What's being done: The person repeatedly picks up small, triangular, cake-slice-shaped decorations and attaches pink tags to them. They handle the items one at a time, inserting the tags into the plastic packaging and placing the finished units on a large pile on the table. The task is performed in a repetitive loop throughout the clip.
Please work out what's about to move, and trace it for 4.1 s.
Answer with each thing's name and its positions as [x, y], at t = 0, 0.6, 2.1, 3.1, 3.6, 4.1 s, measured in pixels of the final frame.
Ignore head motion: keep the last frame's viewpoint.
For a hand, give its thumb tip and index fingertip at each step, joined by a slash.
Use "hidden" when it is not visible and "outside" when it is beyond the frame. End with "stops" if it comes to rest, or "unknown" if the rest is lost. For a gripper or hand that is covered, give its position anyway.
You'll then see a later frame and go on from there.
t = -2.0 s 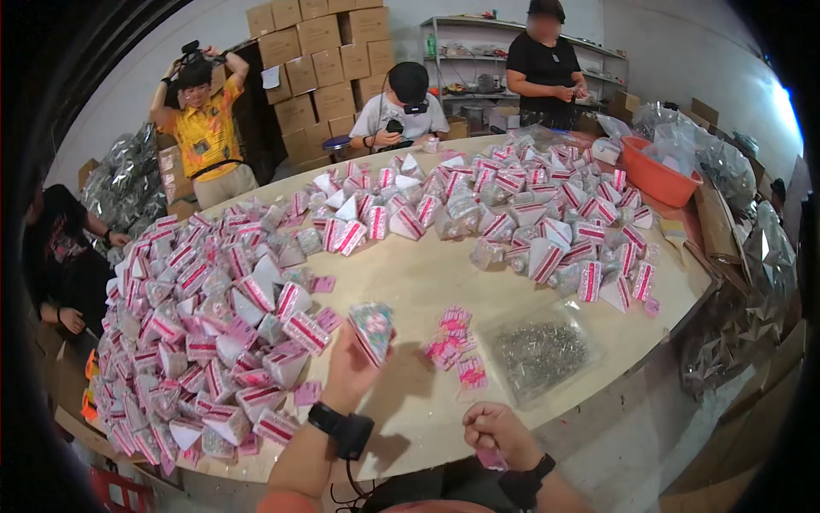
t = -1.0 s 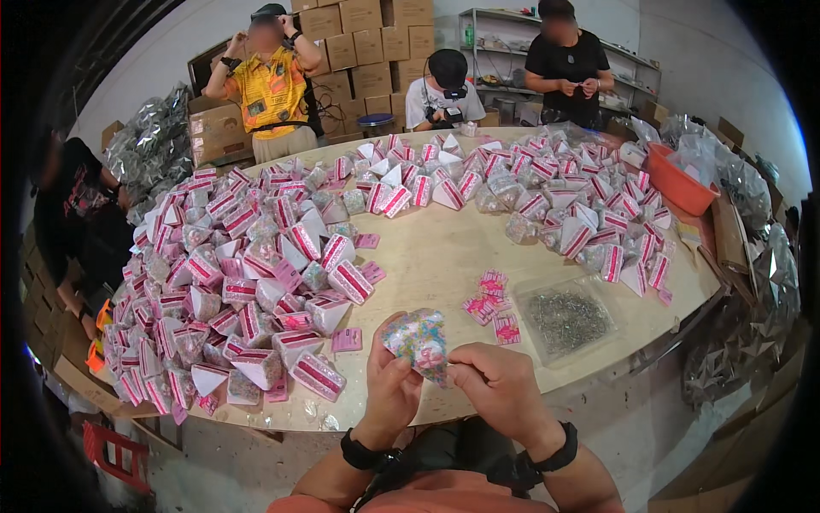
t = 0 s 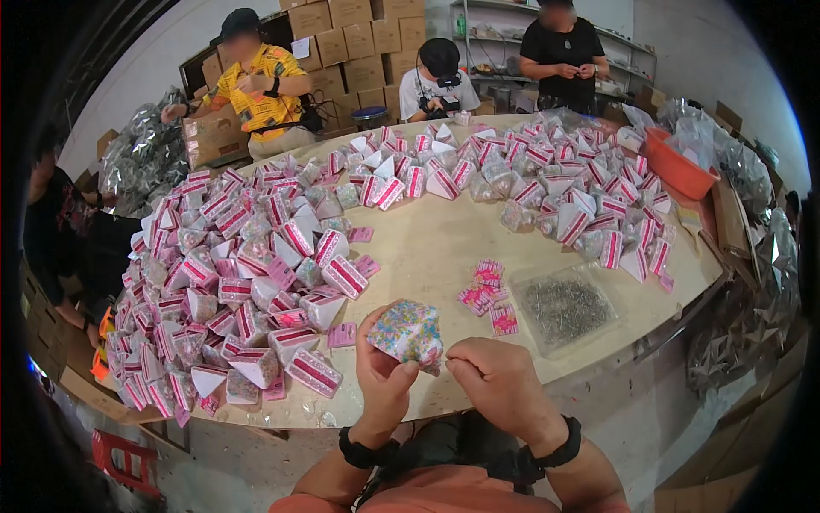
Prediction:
wrapped cake-slice ornament: [407, 333] [401, 336] [404, 334] [419, 336] [306, 291] hidden
pink card tag: hidden hidden hidden [483, 386] [340, 301] hidden
left hand: [417, 361]/[387, 309] [406, 358]/[387, 313] [428, 353]/[388, 311] [437, 352]/[407, 314] [299, 302]/[281, 282] [240, 304]/[218, 283]
right hand: [455, 363]/[454, 362] [441, 357]/[435, 355] [451, 351]/[447, 348] [453, 351]/[457, 346] [501, 339]/[498, 338] [561, 318]/[559, 309]

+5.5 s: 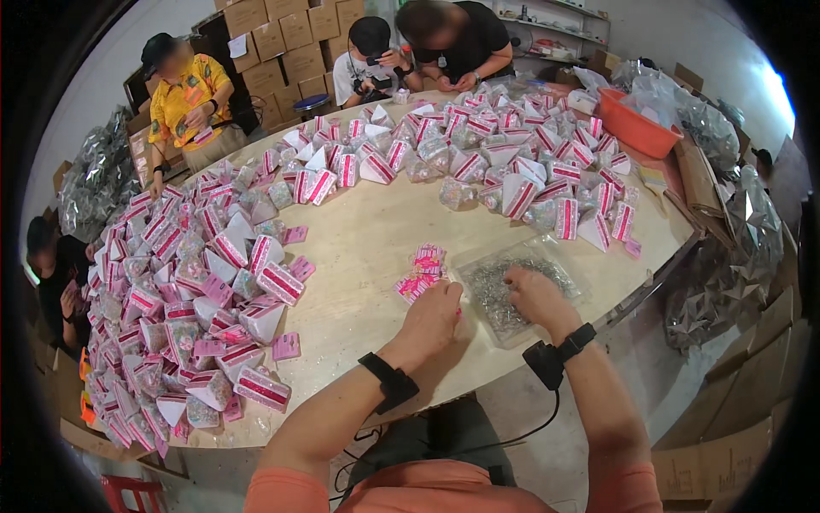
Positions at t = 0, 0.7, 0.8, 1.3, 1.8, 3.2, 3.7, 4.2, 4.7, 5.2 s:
pink card tag: [455, 314] [441, 330] [437, 332] [435, 343] [435, 348] [407, 342] [404, 345] [429, 359] [429, 386] [442, 417]
thin metallic hanging loop: hidden hidden hidden hidden [513, 272] [437, 345] [436, 353] [429, 337] [417, 353] [419, 363]
left hand: [458, 316]/[454, 300] [443, 329]/[435, 311] [441, 330]/[433, 312] [436, 337]/[427, 322] [440, 341]/[430, 328] [394, 323]/[402, 317] [391, 330]/[390, 320] [402, 350]/[391, 332] [410, 345]/[405, 347] [415, 386]/[434, 346]
right hand: [514, 296]/[513, 288] [519, 280]/[515, 278] [520, 280]/[516, 279] [525, 275]/[522, 275] [526, 276]/[517, 271] [449, 333]/[446, 327] [447, 344]/[445, 339] [446, 331]/[440, 324] [429, 341]/[421, 343] [414, 370]/[415, 380]

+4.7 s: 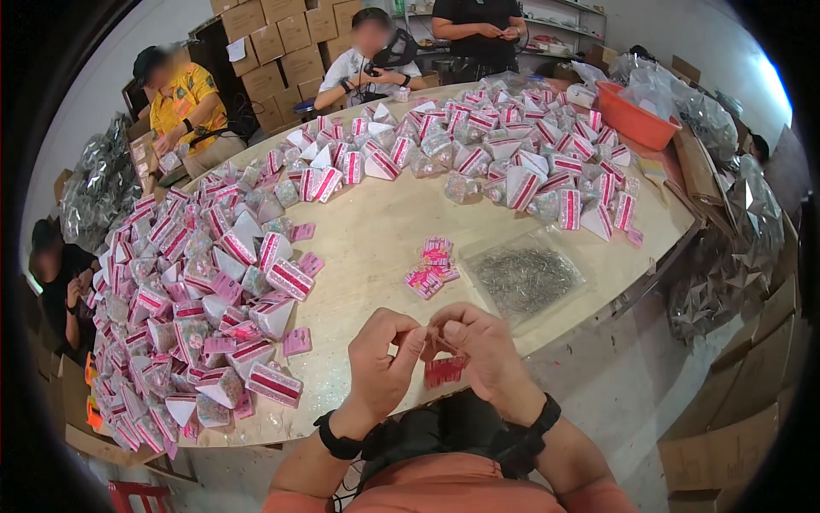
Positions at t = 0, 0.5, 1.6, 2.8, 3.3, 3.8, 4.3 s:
wrapped cake-slice ornament: [463, 189] [463, 189] [463, 189] [467, 183] [407, 220] [367, 301] [362, 312]
pink card tag: [445, 371] [458, 402] hidden [491, 381] [488, 390] hidden hidden
thin metallic hanging loop: [432, 339] [434, 348] [433, 355] hidden hidden hidden [387, 340]
left hand: [425, 330]/[420, 333] [431, 370]/[448, 331] [426, 346]/[425, 361] [467, 193]/[455, 177] [389, 228]/[410, 227] [390, 326]/[359, 293] [387, 336]/[351, 301]
right hand: [443, 326]/[436, 328] [429, 355]/[430, 366] [437, 363]/[438, 352] [456, 360]/[449, 356] [461, 358]/[450, 355] [418, 344]/[412, 328] [400, 348]/[394, 332]

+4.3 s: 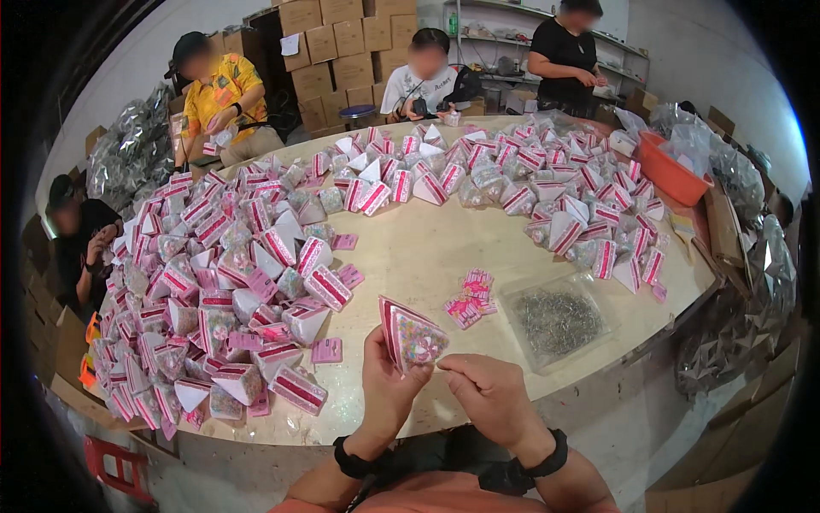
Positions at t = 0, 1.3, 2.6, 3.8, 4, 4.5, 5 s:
wrapped cake-slice ornament: [411, 336] [416, 340] [416, 342] [406, 338] [412, 340] [431, 347] [434, 351]
left hand: [432, 362]/[399, 323] [436, 364]/[400, 326] [434, 367]/[402, 329] [407, 362]/[380, 326] [398, 365]/[377, 332] [421, 374]/[408, 339] [424, 367]/[419, 349]
right hand: [448, 376]/[443, 360] [452, 374]/[448, 360] [451, 372]/[445, 360] [444, 372]/[438, 360] [445, 367]/[442, 358] [448, 368]/[449, 365] [466, 358]/[456, 356]

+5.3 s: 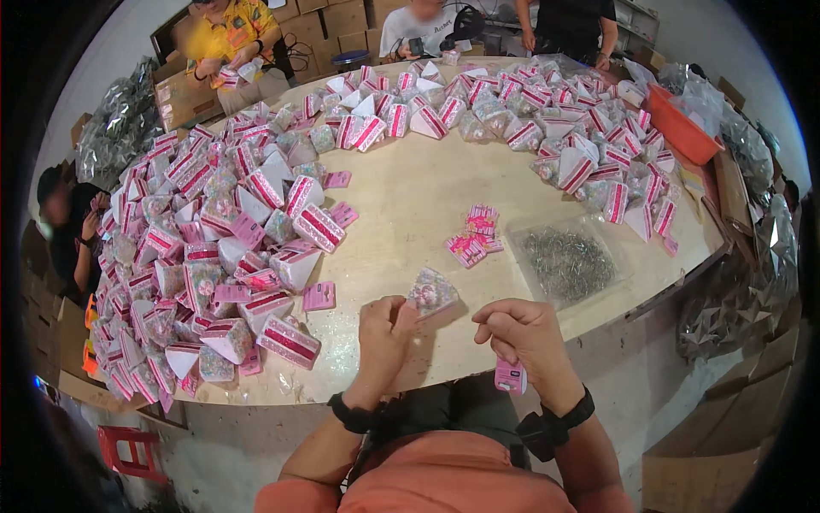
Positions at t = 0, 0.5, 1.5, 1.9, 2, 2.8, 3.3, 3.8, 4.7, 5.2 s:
wrapped cake-slice ornament: [432, 294] [431, 307] [431, 307] [431, 307] [431, 307] [444, 309] [444, 307] [423, 302] [420, 303] [426, 315]
left hand: [414, 310]/[396, 296] [464, 391]/[466, 349] [448, 367]/[440, 386] [419, 323]/[404, 311] [423, 311]/[404, 278] [455, 347]/[437, 293] [440, 334]/[427, 294] [445, 338]/[398, 276] [447, 340]/[389, 282] [421, 328]/[406, 281]
right hand: [489, 318]/[477, 318] [466, 383]/[456, 373] [455, 383]/[455, 377] [473, 369]/[473, 357] [477, 363]/[474, 351] [479, 340]/[476, 326] stops

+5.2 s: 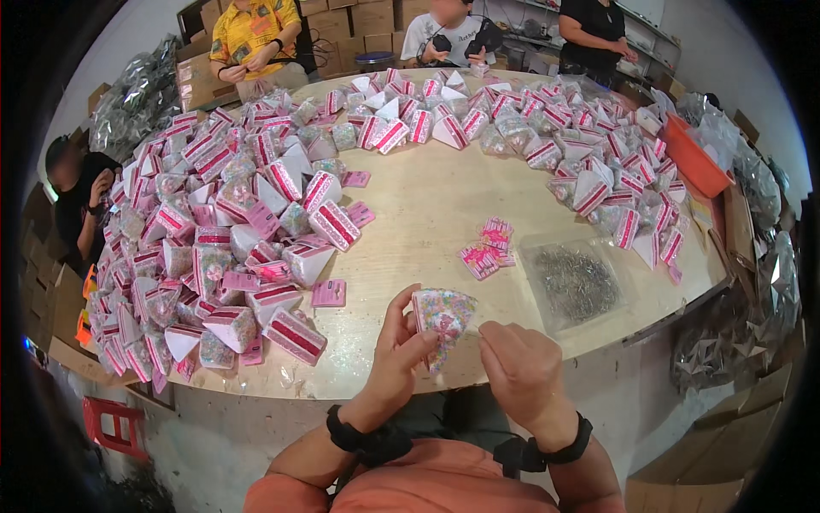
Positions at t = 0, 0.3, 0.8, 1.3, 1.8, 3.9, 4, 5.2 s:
wrapped cake-slice ornament: [439, 322] [438, 319] [429, 314] [424, 311] [423, 311] [431, 312] stops
left hand: [435, 334]/[421, 286] [437, 334]/[416, 286] [443, 342]/[401, 286] [446, 347]/[390, 297] [437, 336]/[396, 290] [429, 327]/[403, 293] [428, 327]/[402, 293] [438, 336]/[398, 291]
right hand: [487, 346]/[486, 337] [480, 343]/[479, 335] [477, 343]/[479, 341] [478, 348]/[483, 352] [472, 346]/[476, 348] [467, 340]/[457, 333] [466, 340]/[456, 333] [472, 333]/[461, 336]

